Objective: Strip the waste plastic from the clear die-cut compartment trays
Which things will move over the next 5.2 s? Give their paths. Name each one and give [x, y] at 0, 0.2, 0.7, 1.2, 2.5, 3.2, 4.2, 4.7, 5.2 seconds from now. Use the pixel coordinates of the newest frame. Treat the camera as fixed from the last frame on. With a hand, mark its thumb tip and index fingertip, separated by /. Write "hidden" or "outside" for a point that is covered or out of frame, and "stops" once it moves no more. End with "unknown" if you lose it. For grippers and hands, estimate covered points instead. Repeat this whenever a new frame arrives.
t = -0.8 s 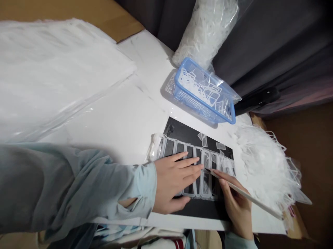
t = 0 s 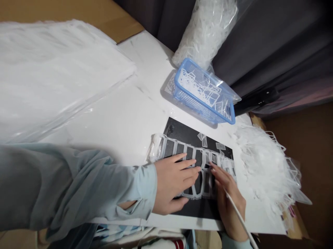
white-handled craft knife: [237, 212] [269, 208] [279, 213] [254, 224] [239, 233] [251, 228] [252, 230] [244, 235] [236, 241]
left hand: [190, 201]/[200, 175] [190, 201]/[201, 175] [189, 204]/[202, 182] [185, 225]/[202, 207] [183, 225]/[201, 209] [182, 223]/[200, 209] stops
right hand: [218, 183]/[212, 171] [247, 184]/[243, 174] [262, 196]/[263, 181] [226, 205]/[215, 201] [219, 215]/[209, 203] [222, 208]/[212, 199] [224, 210]/[212, 199] [219, 212]/[208, 197] [217, 212]/[210, 199]

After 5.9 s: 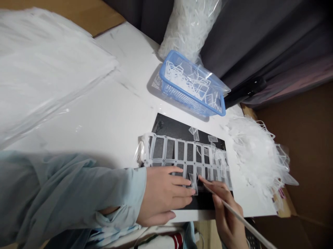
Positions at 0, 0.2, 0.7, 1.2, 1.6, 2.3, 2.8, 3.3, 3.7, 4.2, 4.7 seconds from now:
white-handled craft knife: [238, 216] [228, 222] [246, 215] [227, 217] [259, 210] [258, 205] [251, 208] [248, 226] [276, 215] [261, 205] [259, 206]
right hand: [213, 196]/[204, 183] [209, 197]/[203, 183] [217, 193]/[208, 184] [214, 191]/[205, 181] [246, 187]/[239, 174] [231, 188]/[223, 179] [225, 197]/[215, 192] [224, 202]/[212, 187] [253, 188]/[250, 174] [238, 194]/[228, 190] [235, 195]/[224, 191]

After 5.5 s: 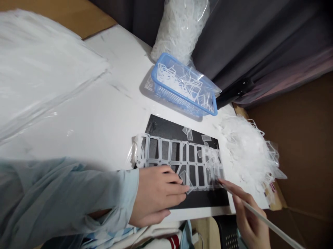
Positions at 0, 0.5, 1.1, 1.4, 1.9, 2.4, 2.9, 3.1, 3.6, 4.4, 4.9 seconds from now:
white-handled craft knife: [258, 216] [250, 218] [270, 200] [244, 185] [239, 184] [231, 194] [255, 184] [271, 172] [269, 146] [245, 145] [234, 157]
clear die-cut plastic grid sheet: [181, 163] [181, 163] [181, 163] [181, 163] [181, 163] [181, 163] [182, 164] [181, 165] [183, 163] [210, 175] [186, 163]
left hand: [170, 215]/[188, 199] [170, 215]/[188, 199] [171, 215]/[188, 199] [170, 216]/[188, 199] [170, 215]/[188, 200] [170, 215]/[188, 199] [171, 214]/[188, 199] [170, 214]/[189, 199] [166, 207]/[190, 196] [204, 162]/[216, 147] [212, 200]/[212, 175]
right hand: [232, 197]/[223, 185] [224, 196]/[215, 183] [248, 180]/[241, 170] [224, 175]/[216, 166] [219, 175]/[211, 165] [213, 175]/[207, 164] [236, 168]/[232, 158] [253, 158]/[249, 151] [254, 139]/[243, 135] [243, 142]/[227, 143] [226, 159]/[218, 162]

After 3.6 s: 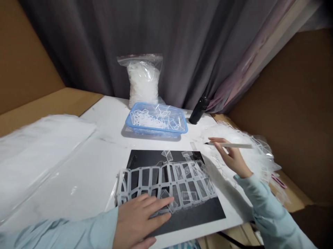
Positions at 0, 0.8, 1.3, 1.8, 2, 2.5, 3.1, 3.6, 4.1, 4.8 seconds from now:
white-handled craft knife: [230, 145] [217, 150] [213, 164] [220, 185] [218, 194] [222, 176] [219, 169] [217, 177] [222, 211] [224, 157]
clear die-cut plastic grid sheet: [164, 185] [177, 188] [168, 184] [169, 183] [168, 183] [173, 182] stops
left hand: [152, 234]/[173, 217] [167, 177]/[179, 162] [206, 217]/[200, 190] [209, 209]/[201, 187] [206, 209]/[201, 188] [208, 208]/[201, 187] [200, 206]/[203, 198] [203, 204]/[207, 199] [207, 204]/[204, 204] [211, 210]/[208, 193]
right hand: [216, 144]/[210, 143] [211, 149]/[203, 153] [203, 169]/[201, 173] [205, 179]/[201, 181] [205, 182]/[202, 186] [212, 163]/[204, 160] [211, 176]/[213, 184] [210, 185]/[213, 191] [208, 198]/[216, 202] [211, 163]/[211, 167]

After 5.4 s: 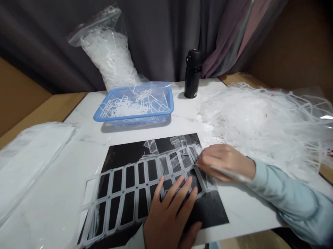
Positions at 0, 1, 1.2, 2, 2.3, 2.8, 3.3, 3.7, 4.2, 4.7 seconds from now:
white-handled craft knife: [223, 171] [227, 137] [220, 146] [217, 146] [220, 156] [219, 155] [223, 187] [224, 180] [237, 134] [220, 145]
left hand: [197, 216]/[199, 190] [198, 219]/[198, 190] [204, 217]/[199, 185] [213, 202]/[204, 173] [212, 202]/[204, 174] [212, 201]/[204, 174] [212, 200]/[203, 178] [212, 202]/[203, 174] [210, 206]/[206, 177] [207, 203]/[206, 176]
right hand: [200, 164]/[202, 169] [204, 147]/[199, 151] [201, 155]/[198, 159] [201, 158]/[201, 163] [202, 162]/[202, 167] [203, 163]/[202, 167] [201, 171]/[199, 173] [208, 160]/[200, 160] [211, 146]/[212, 153] [206, 160]/[205, 162]

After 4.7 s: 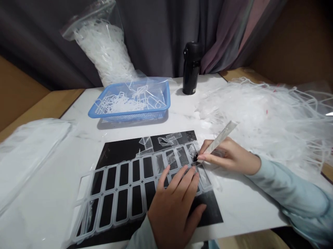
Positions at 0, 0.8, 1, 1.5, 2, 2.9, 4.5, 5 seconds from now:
white-handled craft knife: [215, 143] [216, 147] [215, 145] [211, 146] [214, 147] [225, 170] hidden hidden
clear die-cut plastic grid sheet: [143, 181] [143, 181] [143, 181] [143, 182] [143, 181] [144, 178] [162, 169] [162, 169]
left hand: [201, 202]/[201, 175] [205, 202]/[202, 176] [206, 200]/[202, 175] [209, 198]/[202, 175] [208, 199]/[203, 176] [198, 179]/[203, 176] unknown
right hand: [200, 158]/[200, 160] [200, 161]/[199, 164] [201, 161]/[200, 164] [199, 164]/[201, 168] [203, 167]/[206, 172] [202, 171]/[214, 164] unknown

